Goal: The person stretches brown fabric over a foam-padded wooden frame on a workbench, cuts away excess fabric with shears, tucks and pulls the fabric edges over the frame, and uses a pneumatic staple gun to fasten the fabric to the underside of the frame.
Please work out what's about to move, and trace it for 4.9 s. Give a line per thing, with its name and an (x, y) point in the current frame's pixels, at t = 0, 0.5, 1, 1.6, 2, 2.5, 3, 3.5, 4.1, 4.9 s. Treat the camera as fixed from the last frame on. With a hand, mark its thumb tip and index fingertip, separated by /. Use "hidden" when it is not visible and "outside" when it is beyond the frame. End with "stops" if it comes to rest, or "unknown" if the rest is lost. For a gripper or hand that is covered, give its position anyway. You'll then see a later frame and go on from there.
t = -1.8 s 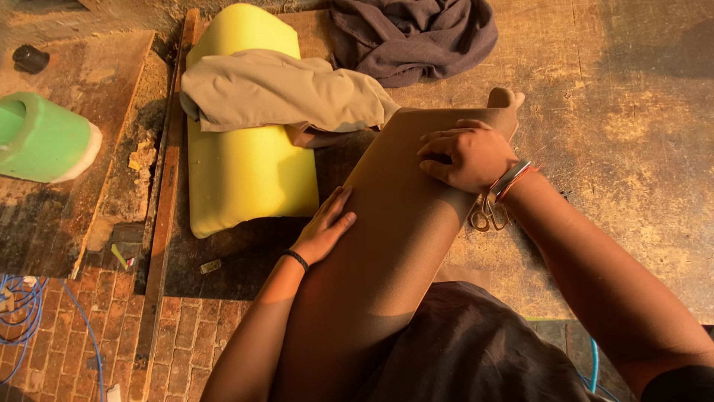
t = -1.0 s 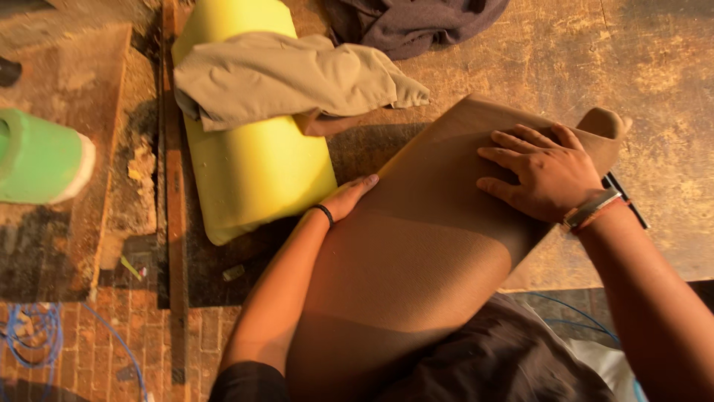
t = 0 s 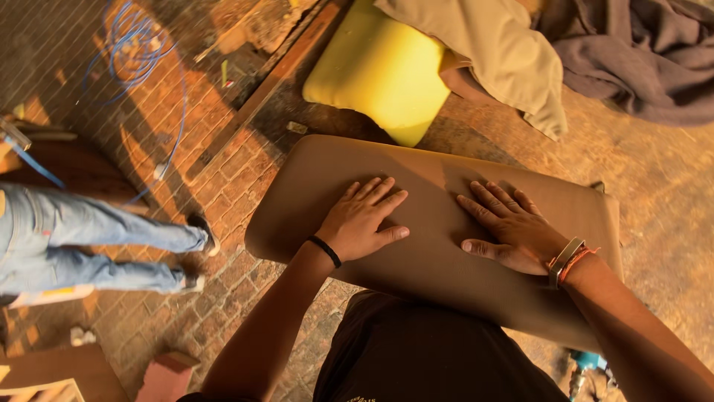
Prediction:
brown fabric-covered padded wooden frame: (435, 234) (434, 235) (439, 235) (439, 238) (435, 241) (437, 240) (443, 235) (450, 222) (454, 230) (425, 139)
left hand: (407, 232)/(402, 190) (379, 215)/(366, 179) (390, 183)/(375, 150) (394, 164)/(381, 143) (394, 163)/(380, 144) (395, 161)/(381, 144) (387, 166)/(368, 158) (375, 162)/(354, 164) (345, 187)/(334, 178) (261, 149)/(274, 151)
right hand: (464, 247)/(459, 193) (444, 191)/(451, 153) (437, 163)/(439, 151) (437, 163)/(444, 154) (436, 164)/(443, 157) (437, 162)/(443, 155) (442, 157)/(452, 151) (439, 197)/(435, 163) (440, 195)/(447, 157) (557, 95)/(568, 60)

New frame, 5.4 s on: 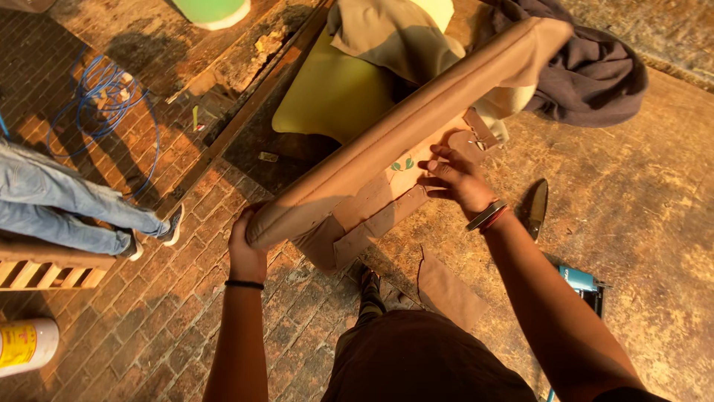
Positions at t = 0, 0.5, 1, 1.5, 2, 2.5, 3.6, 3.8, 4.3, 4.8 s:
brown fabric-covered padded wooden frame: (402, 145) (464, 204) (483, 241) (446, 263) (441, 257) (324, 281) (301, 307) (324, 265) (392, 101) (399, 115)
left hand: (246, 212)/(266, 200) (388, 248)/(372, 208) (402, 216)/(404, 208) (355, 266)/(385, 278) (352, 290)/(380, 285) (302, 365)/(330, 329) (244, 393)/(226, 393) (268, 349)/(294, 316) (299, 167)/(316, 145) (318, 150)/(351, 120)
right hand: (431, 163)/(431, 148) (512, 213)/(498, 204) (545, 238)/(557, 256) (495, 234)/(509, 244) (475, 222)/(493, 218) (291, 227)/(309, 188) (270, 263)/(273, 252) (312, 222)/(304, 208) (488, 199)/(498, 151) (372, 279)/(405, 238)

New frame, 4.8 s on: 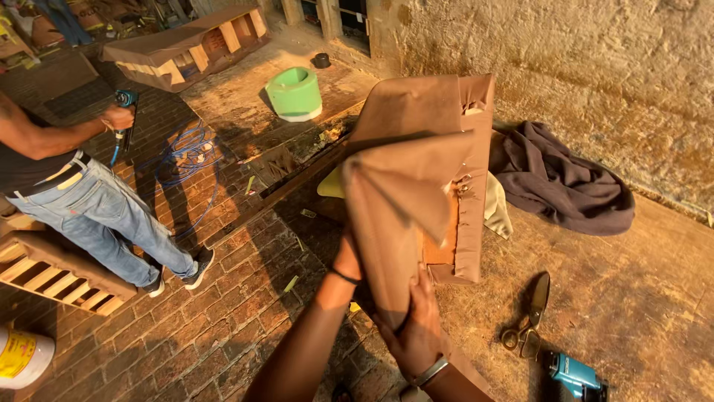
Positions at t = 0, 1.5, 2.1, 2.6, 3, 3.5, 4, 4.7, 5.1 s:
brown fabric-covered padded wooden frame: (418, 184) (457, 198) (452, 190) (459, 198) (466, 200) (475, 201) (464, 192) (464, 193) (459, 197)
large brass-handled shears: (529, 319) (529, 319) (536, 312) (496, 353) (504, 294) (513, 246) (523, 236) (545, 213) (495, 209)
left hand: (356, 198)/(383, 185) (357, 159)/(377, 137) (401, 95)/(402, 75) (396, 124)/(420, 111) (446, 136)/(423, 118) (476, 131)/(460, 118) (362, 70)/(375, 27) (457, 131)/(451, 111) (469, 140)/(463, 109)
right hand: (379, 317)/(412, 280) (527, 245)/(555, 222) (500, 328)/(528, 318) (485, 374)/(485, 385) (486, 337)/(495, 345) (493, 284)/(508, 289) (509, 275)/(538, 276) (570, 288)/(589, 253) (504, 272)/(552, 258)

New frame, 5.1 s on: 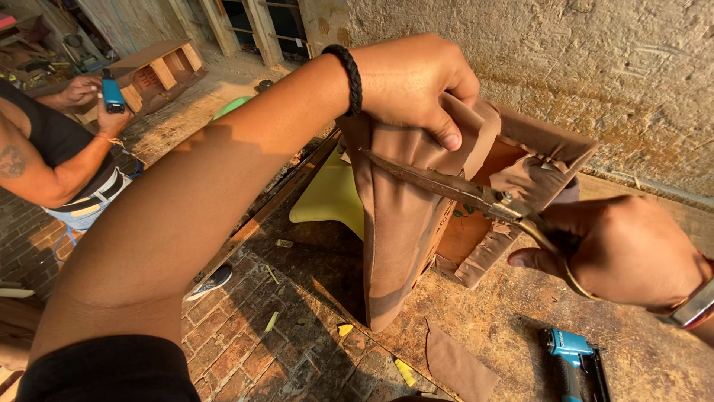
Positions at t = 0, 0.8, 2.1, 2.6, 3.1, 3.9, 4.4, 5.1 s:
brown fabric-covered padded wooden frame: (446, 201) (445, 191) (430, 186) (438, 182) (444, 181) (443, 181) (450, 181) (448, 171)
large brass-handled shears: (502, 207) (408, 195) (423, 161) (465, 318) (477, 334) stops
brown fabric offcut: hidden (421, 91) (184, 186) (240, 186) stops
left hand: (454, 146)/(443, 118) (443, 100)/(438, 69) (285, 159)/(243, 117) (377, 185)/(334, 135) (385, 200)/(325, 169) (396, 204)/(352, 156) (395, 201)/(360, 152) (401, 161)/(400, 141)
right hand: (508, 265)/(547, 242) (392, 240)/(443, 243) (400, 198)/(416, 213) (456, 342)/(476, 353) (468, 304)/(472, 297) (394, 172)/(401, 161) (413, 163)/(427, 158) (413, 155)/(415, 123)

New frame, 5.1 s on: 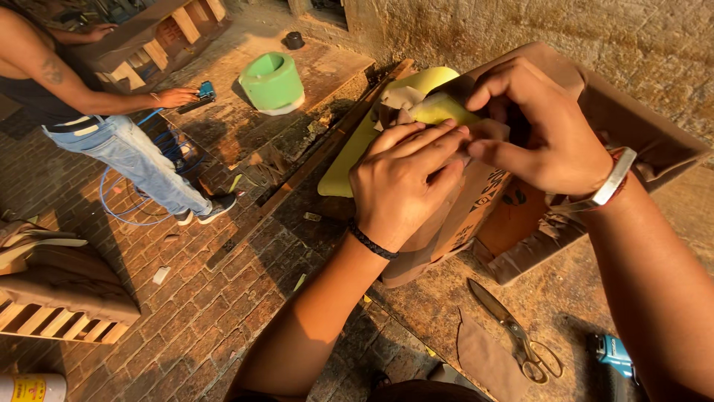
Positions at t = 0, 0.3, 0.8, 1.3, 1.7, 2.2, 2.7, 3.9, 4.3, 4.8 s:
brown fabric-covered padded wooden frame: (513, 168) (510, 158) (502, 166) (490, 180) (495, 170) (507, 165) (501, 168) (505, 176) (509, 175) (511, 180)
blue pneumatic staple gun: (614, 355) (614, 355) (614, 355) (624, 372) (619, 372) (547, 278) (539, 197) (615, 376) (633, 367) hidden
left hand: (457, 157)/(458, 132) (461, 136)/(467, 114) (454, 131)/(456, 118) (419, 141)/(430, 123) (415, 138)/(426, 118) (445, 138)/(451, 118) (449, 144)/(456, 124) (406, 155)/(385, 116) (384, 159)/(386, 138) (415, 92)/(413, 26)
right hand: (473, 150)/(481, 108) (480, 131)/(481, 123) (484, 146)/(491, 141) (565, 357)/(589, 348) (594, 366)/(640, 382) (521, 310)/(533, 290) (508, 238)/(518, 195) (586, 378)/(620, 356) outside (436, 116)/(409, 50)

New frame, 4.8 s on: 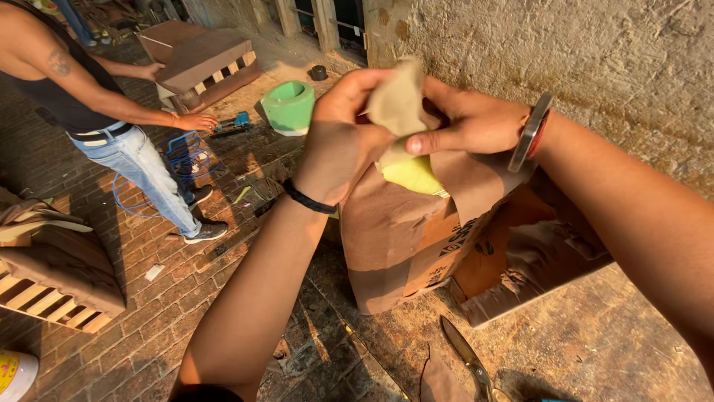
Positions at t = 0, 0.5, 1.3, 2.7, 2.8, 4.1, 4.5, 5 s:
brown fabric-covered padded wooden frame: (469, 218) (461, 207) (468, 214) (468, 189) (461, 186) (427, 197) (424, 184) (456, 207)
blue pneumatic staple gun: outside outside outside outside outside outside outside (495, 316)
left hand: (389, 129)/(392, 76) (357, 170)/(373, 165) (420, 199)/(401, 148) (362, 140)/(376, 122) (349, 126)/(372, 124) (364, 166)/(389, 122) (365, 158)/(391, 106) (401, 190)/(429, 134)
right hand: (403, 151)/(392, 94) (453, 59)/(440, 50) (460, 158)/(456, 173) (448, 166)/(440, 134) (442, 163)/(438, 135) (458, 323)/(460, 320) outside (465, 342)/(478, 303)

